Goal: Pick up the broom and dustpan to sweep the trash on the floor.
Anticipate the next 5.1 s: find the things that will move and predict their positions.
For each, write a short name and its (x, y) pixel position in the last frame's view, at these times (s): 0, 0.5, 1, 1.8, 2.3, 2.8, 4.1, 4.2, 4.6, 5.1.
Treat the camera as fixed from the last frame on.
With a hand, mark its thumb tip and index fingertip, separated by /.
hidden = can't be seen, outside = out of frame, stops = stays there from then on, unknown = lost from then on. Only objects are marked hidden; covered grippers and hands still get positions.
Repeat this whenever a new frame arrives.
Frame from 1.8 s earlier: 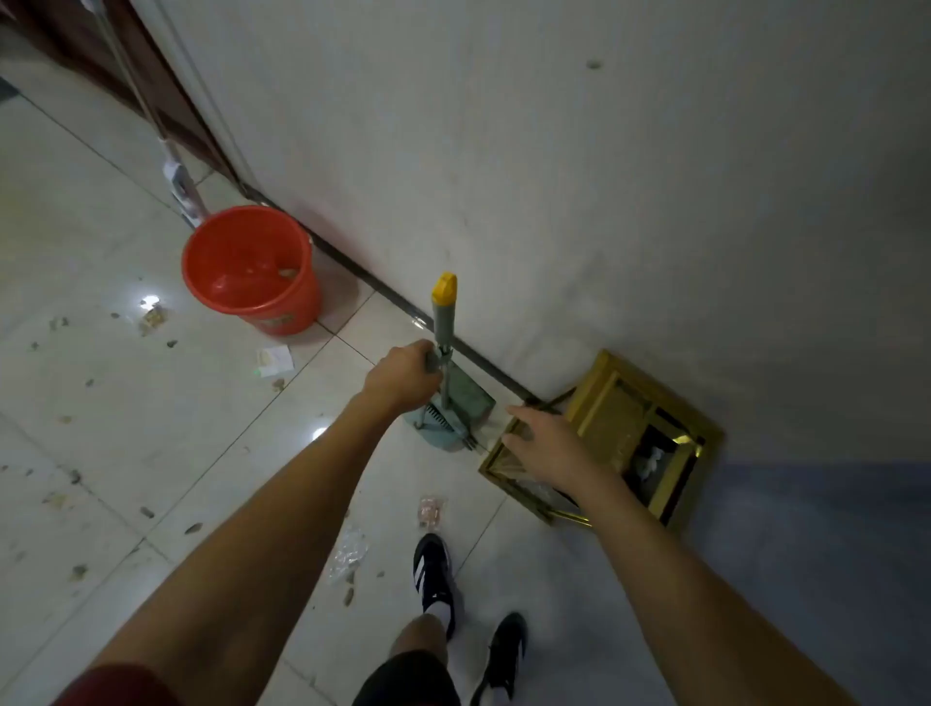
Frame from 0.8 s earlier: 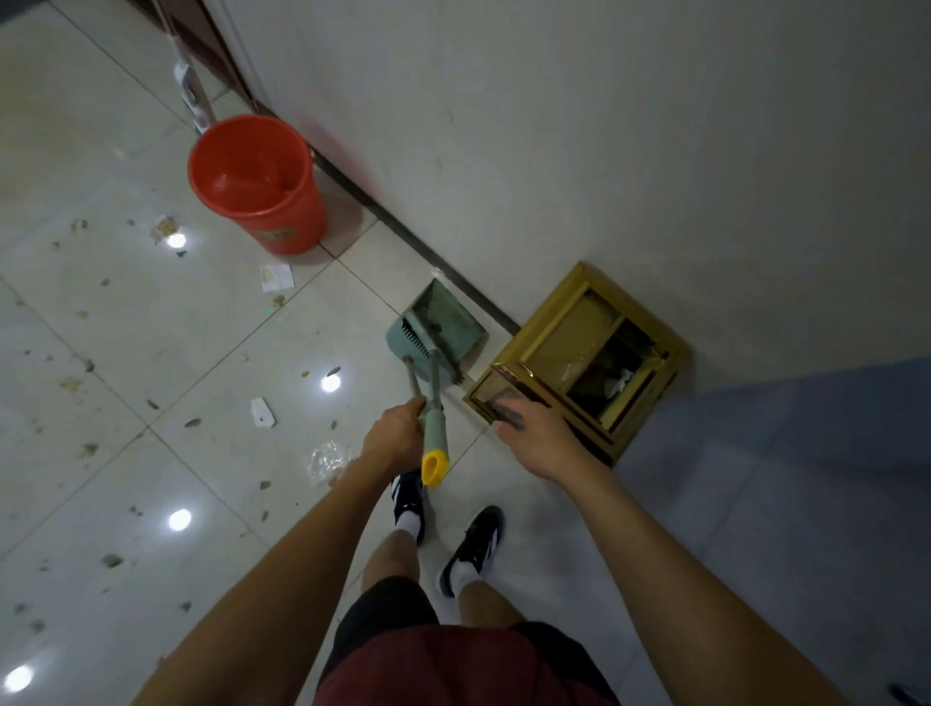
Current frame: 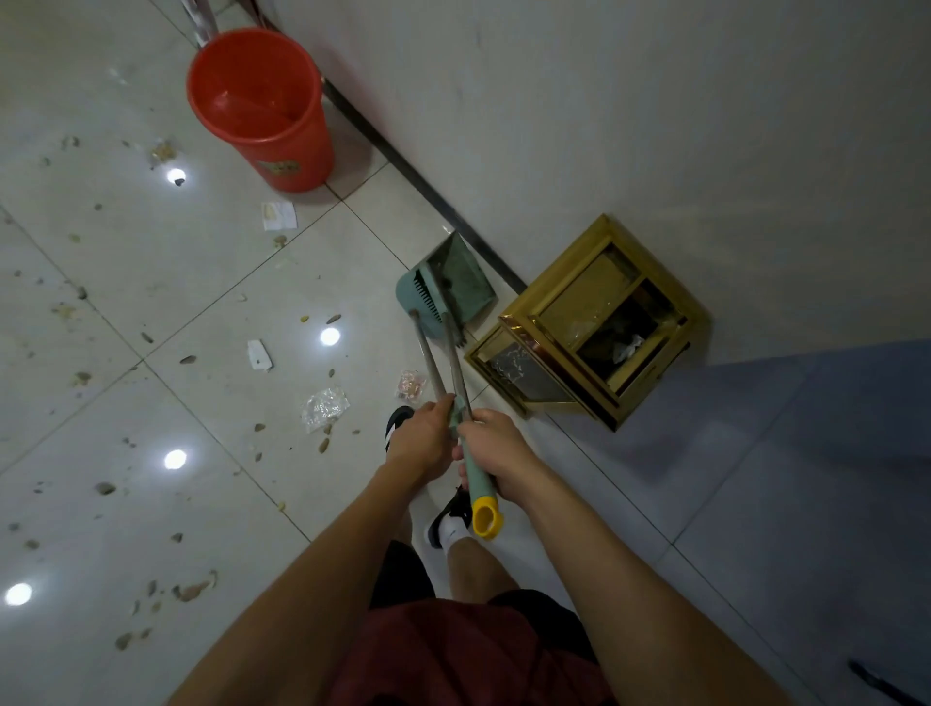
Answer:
green broom with yellow-tipped handle: (455, 367) (443, 345) (417, 290) (443, 311) (434, 404) (341, 478) (305, 564) (332, 562) (304, 611) (76, 646)
green long-handled dustpan: (447, 291) (431, 269) (356, 234) (324, 303) (281, 412) (175, 503) (127, 647) (151, 644) (118, 670) outside
small pink wrapper: (410, 386) (410, 386) (410, 386) (410, 386) (410, 386) (410, 386) (410, 386) (410, 386) (410, 386) (24, 619)
crumpled clear plastic wrapper: (324, 408) (324, 408) (324, 408) hidden hidden hidden hidden hidden hidden (224, 454)
left hand: (455, 442)/(454, 397) (451, 428)/(445, 382) (412, 377)/(408, 351) (317, 381)/(320, 350) (276, 485)/(275, 460) (168, 573)/(172, 540) outside/(117, 678) outside/(134, 674) outside/(97, 701) outside
right hand: (461, 428)/(452, 427) (452, 422)/(443, 416) (444, 376)/(440, 356) (465, 381)/(470, 374) (472, 468)/(473, 470) (366, 567)/(376, 547) (351, 625)/(339, 628) (373, 633)/(366, 627) (333, 665)/(326, 682) (114, 694)/(109, 690)

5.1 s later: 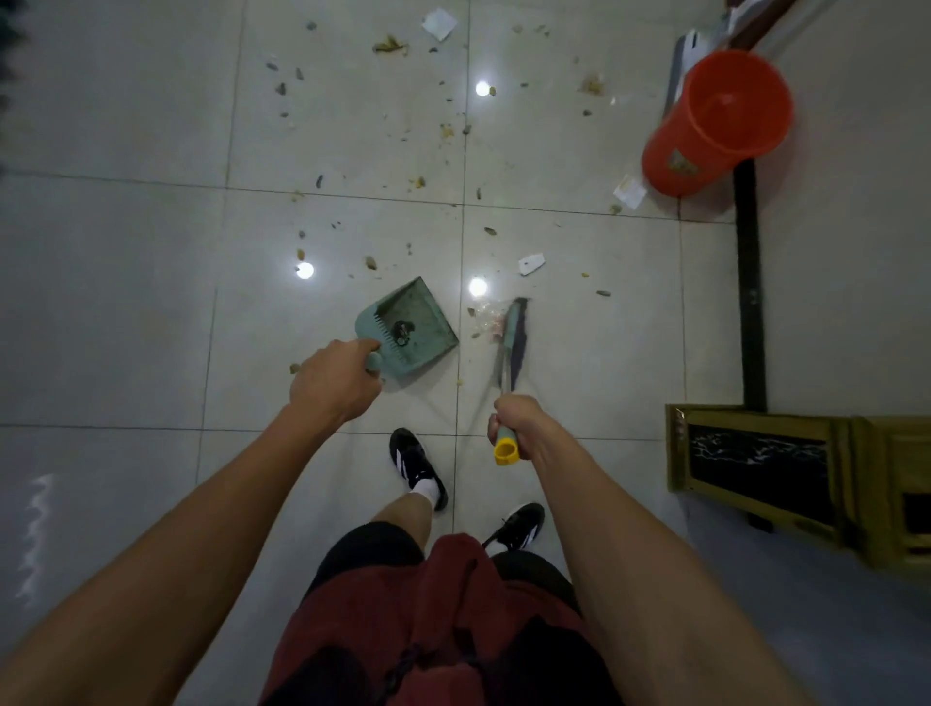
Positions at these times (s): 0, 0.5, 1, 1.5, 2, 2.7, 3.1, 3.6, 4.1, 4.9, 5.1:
green broom with yellow-tipped handle: (508, 370) (436, 307) (479, 311) (493, 427) (572, 510) (573, 383) (558, 296) (533, 225) (447, 314) (344, 411) (363, 377)
green long-handled dustpan: (406, 332) (339, 306) (396, 359) (452, 530) (572, 618) (592, 477) (579, 383) (550, 307) (486, 405) (364, 519) (369, 493)
small pink wrapper: (496, 326) (401, 265) (409, 272) stops
crumpled clear plastic wrapper: (487, 316) (387, 255) (400, 261) stops
left hand: (368, 369)/(379, 350) (313, 351)/(314, 333) (385, 426)/(383, 407) (478, 584)/(450, 557) (598, 660)/(577, 636) (626, 522)/(594, 501) (607, 426)/(583, 412) (576, 369)/(566, 360) (508, 459)/(500, 449) (376, 571)/(373, 559) (383, 540)/(380, 527)
right hand: (505, 419)/(496, 413) (453, 345)/(448, 346) (508, 351)/(513, 352) (548, 430)/(546, 432) (619, 481)/(626, 484) (617, 325)/(605, 324) (606, 242)/(599, 247) (588, 184)/(578, 188) (516, 266)/(508, 262) (400, 361)/(396, 360) (421, 330)/(416, 328)

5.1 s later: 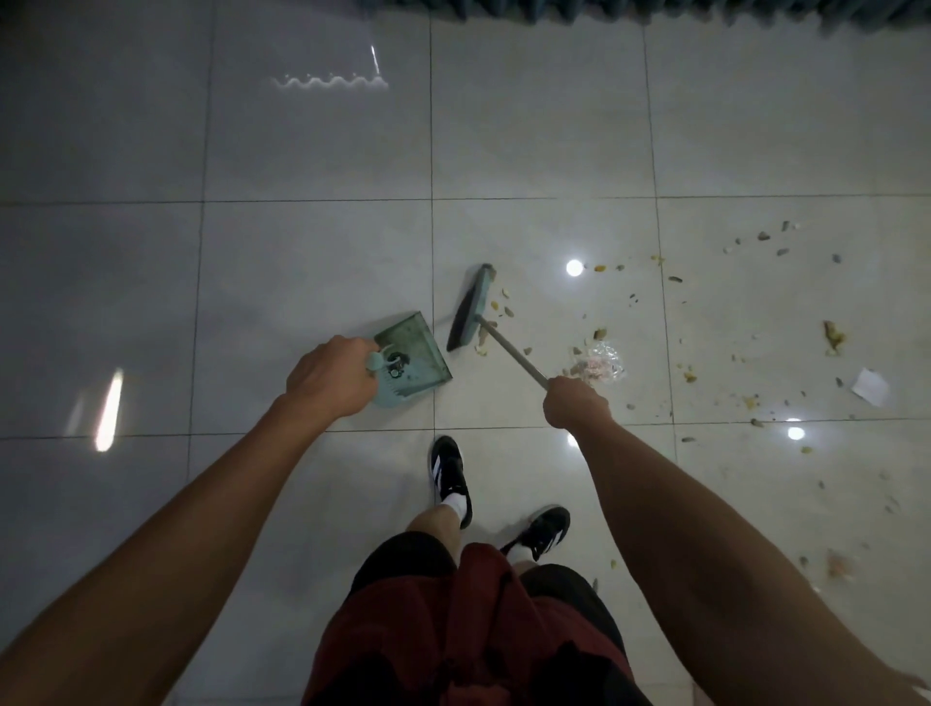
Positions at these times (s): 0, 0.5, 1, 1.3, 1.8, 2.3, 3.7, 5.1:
green broom with yellow-tipped handle: (505, 344) (630, 432) (733, 494) (711, 443) (562, 295) (547, 260) (800, 405) (729, 252)
green long-handled dustpan: (404, 361) (536, 422) (656, 477) (643, 449) (495, 309) (471, 253) (764, 361) (689, 171)
small pink wrapper: (596, 368) (596, 368) (639, 404) (643, 405) (643, 405) (643, 405) (643, 405) hidden
crumpled clear plastic wrapper: (605, 360) (605, 360) (649, 395) (658, 432) stops
left hand: (362, 377)/(374, 374) (489, 435)/(506, 429) (610, 470)/(617, 466) (594, 445)/(601, 442) (448, 327)/(460, 328) (422, 264)/(435, 266) (712, 318)/(717, 326) (657, 146)/(663, 154)
right hand: (558, 397)/(556, 391) (679, 502)/(670, 492) (774, 575)/(763, 561) (748, 536)/(739, 524) (612, 365)/(604, 359) (588, 327)/(586, 323) (796, 501)/(783, 489) (737, 319)/(732, 318)

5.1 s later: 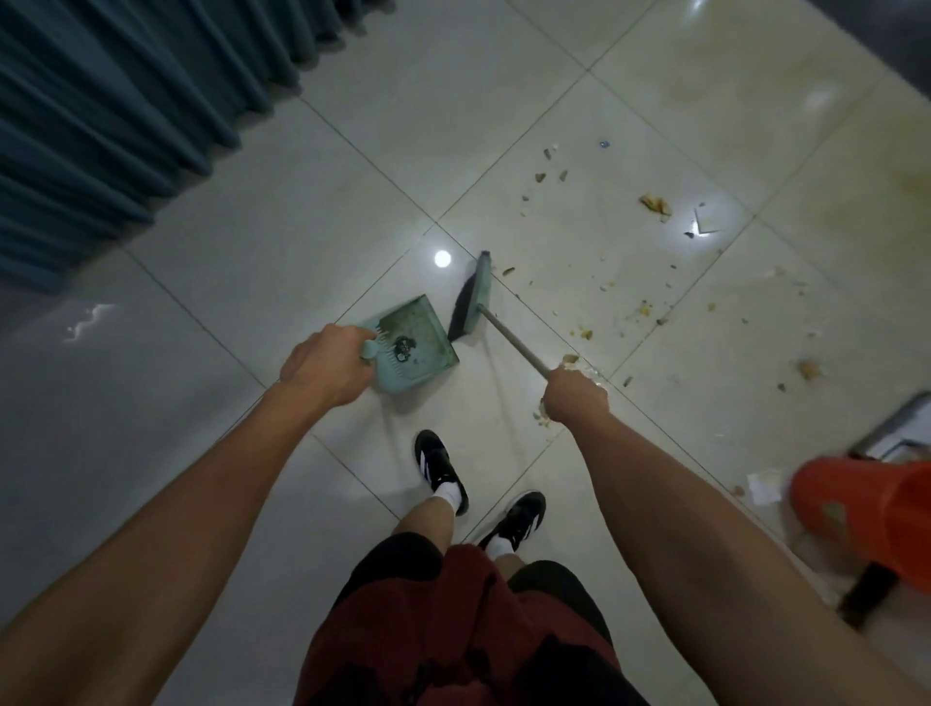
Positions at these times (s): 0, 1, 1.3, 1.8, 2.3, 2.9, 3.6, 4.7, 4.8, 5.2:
green broom with yellow-tipped handle: (508, 335) (686, 440) (624, 350) (499, 226) (551, 272) (663, 390) (603, 228) (575, 70) (581, 75) (585, 126)
green long-handled dustpan: (409, 346) (619, 430) (553, 355) (412, 210) (455, 217) (587, 319) (522, 173) (510, 5) (517, 3) (524, 18)
left hand: (363, 360)/(376, 351) (566, 408)/(571, 413) (502, 338)/(507, 343) (365, 206)/(375, 207) (415, 209)/(423, 211) (550, 292)/(554, 294) (477, 156)/(481, 156) outside/(482, 3) outside outside/(497, 9)
right hand: (560, 392)/(557, 383) (711, 533)/(703, 521) (657, 440)/(648, 425) (528, 292)/(527, 290) (574, 345)/(572, 341) (660, 465)/(657, 460) (613, 316)/(608, 316) (599, 128)/(594, 132) (609, 137)/(602, 141) (595, 186)/(592, 193)

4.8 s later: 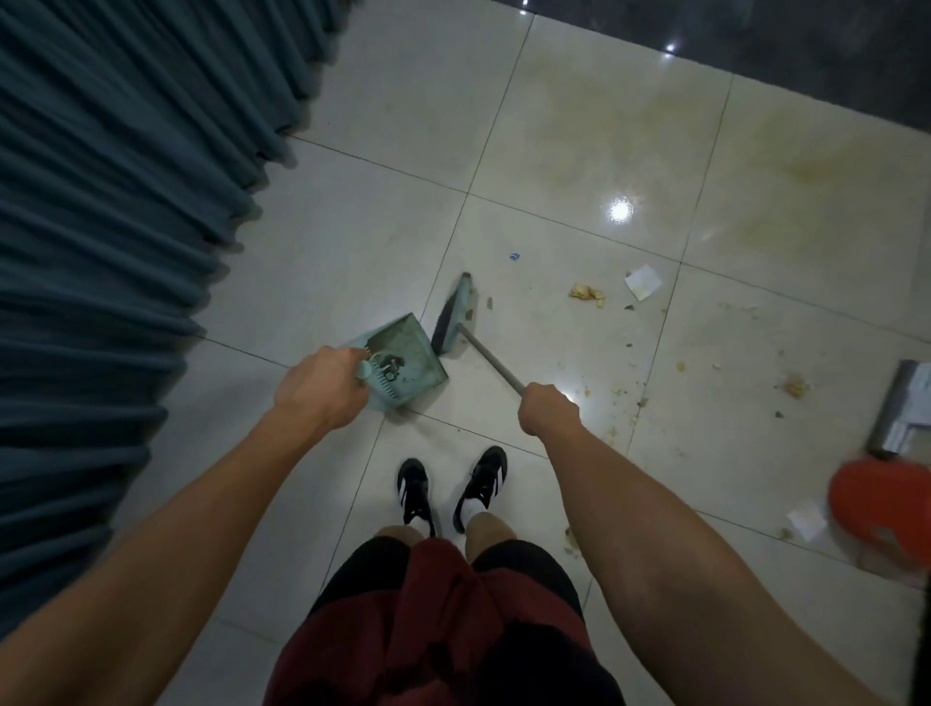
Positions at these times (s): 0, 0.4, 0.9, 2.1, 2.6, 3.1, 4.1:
green broom with yellow-tipped handle: (484, 351) (510, 401) (598, 512) (584, 378) (507, 254) (578, 237) (637, 425)
green long-handled dustpan: (399, 362) (412, 379) (504, 456) (485, 365) (435, 248) (493, 211) (596, 317)
yellow-brown peel scrap: (586, 293) (586, 293) (586, 293) (586, 293) (586, 293) (586, 293) (677, 420)
left hand: (351, 382)/(366, 375) (368, 380)/(382, 379) (463, 449)/(477, 443) (448, 350)/(457, 351) (386, 237)/(395, 242) (449, 196)/(451, 202) (566, 285)/(571, 291)
right hand: (540, 413)/(533, 405) (550, 478)/(548, 469) (619, 611)/(620, 592) (612, 462)/(612, 454) (539, 323)/(541, 328) (600, 300)/(598, 297) (614, 506)/(612, 501)

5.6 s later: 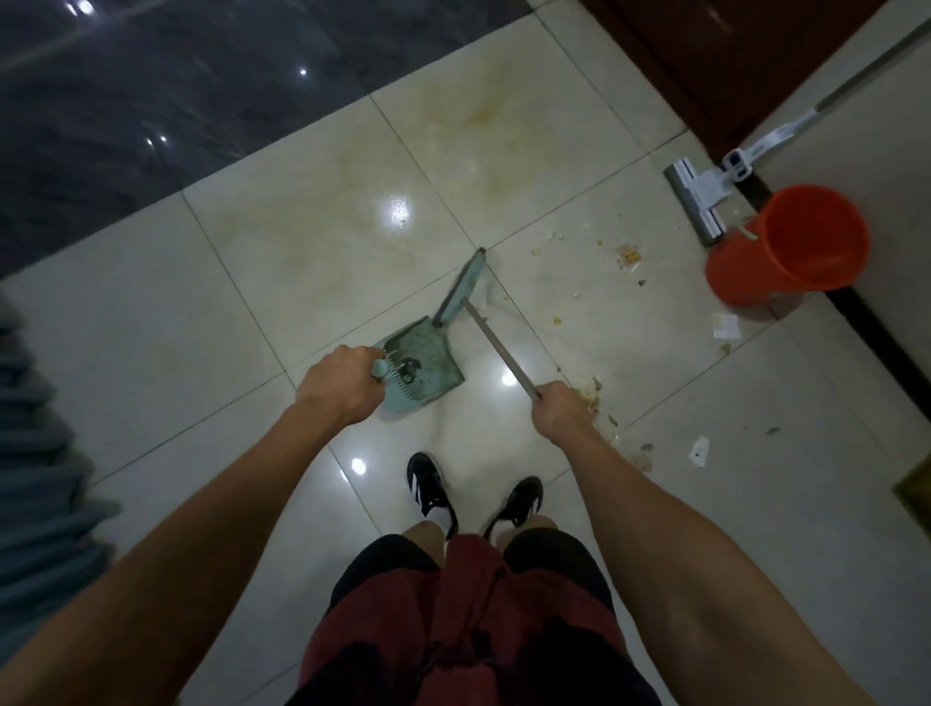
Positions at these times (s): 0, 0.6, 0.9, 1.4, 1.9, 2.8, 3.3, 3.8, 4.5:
green broom with yellow-tipped handle: (495, 339) (513, 309) (529, 339) (582, 419) (661, 508) (592, 300) (575, 227) (611, 179) (611, 219)
green long-handled dustpan: (415, 367) (444, 331) (459, 344) (497, 397) (591, 470) (505, 281) (499, 203) (559, 144) (554, 139)
square white paper scrap: (482, 288) hidden hidden hidden hidden (569, 393) stops
left hand: (373, 380)/(380, 377) (397, 343)/(398, 343) (403, 349)/(407, 352) (449, 398)/(456, 400) (552, 447)/(557, 447) (462, 270)/(468, 273) (458, 192)/(456, 196) (523, 125)/(519, 129) (522, 116)/(527, 123)
right hand: (542, 401)/(541, 396) (549, 370)/(547, 368) (568, 404)/(568, 403) (617, 500)/(614, 490) (677, 589)/(669, 576) (618, 379)/(620, 378) (605, 294)/(607, 294) (634, 234)/(632, 237) (625, 278)/(624, 281)

